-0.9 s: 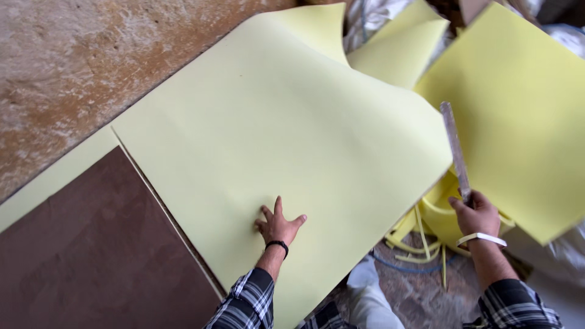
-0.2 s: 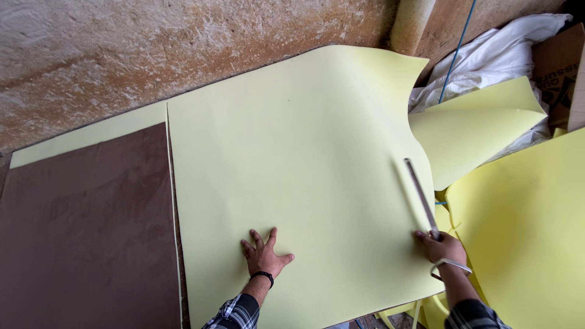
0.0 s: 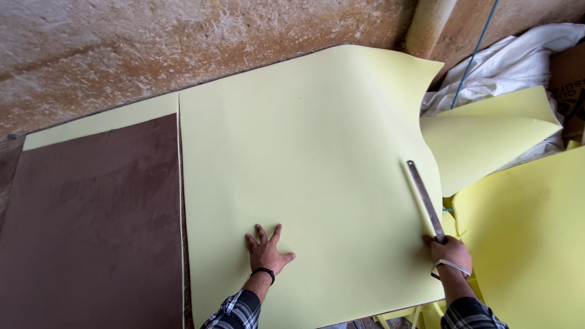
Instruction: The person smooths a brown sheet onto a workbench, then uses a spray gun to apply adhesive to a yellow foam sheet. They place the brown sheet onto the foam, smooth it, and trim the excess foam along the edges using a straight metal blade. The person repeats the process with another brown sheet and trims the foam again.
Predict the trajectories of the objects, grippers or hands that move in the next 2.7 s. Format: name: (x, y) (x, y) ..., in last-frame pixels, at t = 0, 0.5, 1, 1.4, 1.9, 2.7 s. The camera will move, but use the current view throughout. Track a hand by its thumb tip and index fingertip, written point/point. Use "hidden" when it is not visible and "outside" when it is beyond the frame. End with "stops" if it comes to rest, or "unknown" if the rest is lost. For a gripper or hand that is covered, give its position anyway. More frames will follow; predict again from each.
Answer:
large pale yellow foam sheet: (309, 183) (337, 182) (344, 154) stops
straight metal blade: (427, 202) (482, 193) (303, 188) (197, 201) (188, 189) (200, 170)
brown sheet with yellow foam backing: (96, 224) (96, 224) (23, 244) outside outside outside
left hand: (294, 256)/(277, 225) (307, 254)/(301, 224) (215, 257)/(207, 245) (161, 287)/(157, 278) (151, 320)/outside outside
right hand: (424, 236)/(435, 245) (464, 228)/(476, 237) (321, 220)/(326, 215) (217, 231)/(224, 225) (195, 222)/(208, 218) (195, 201)/(204, 205)

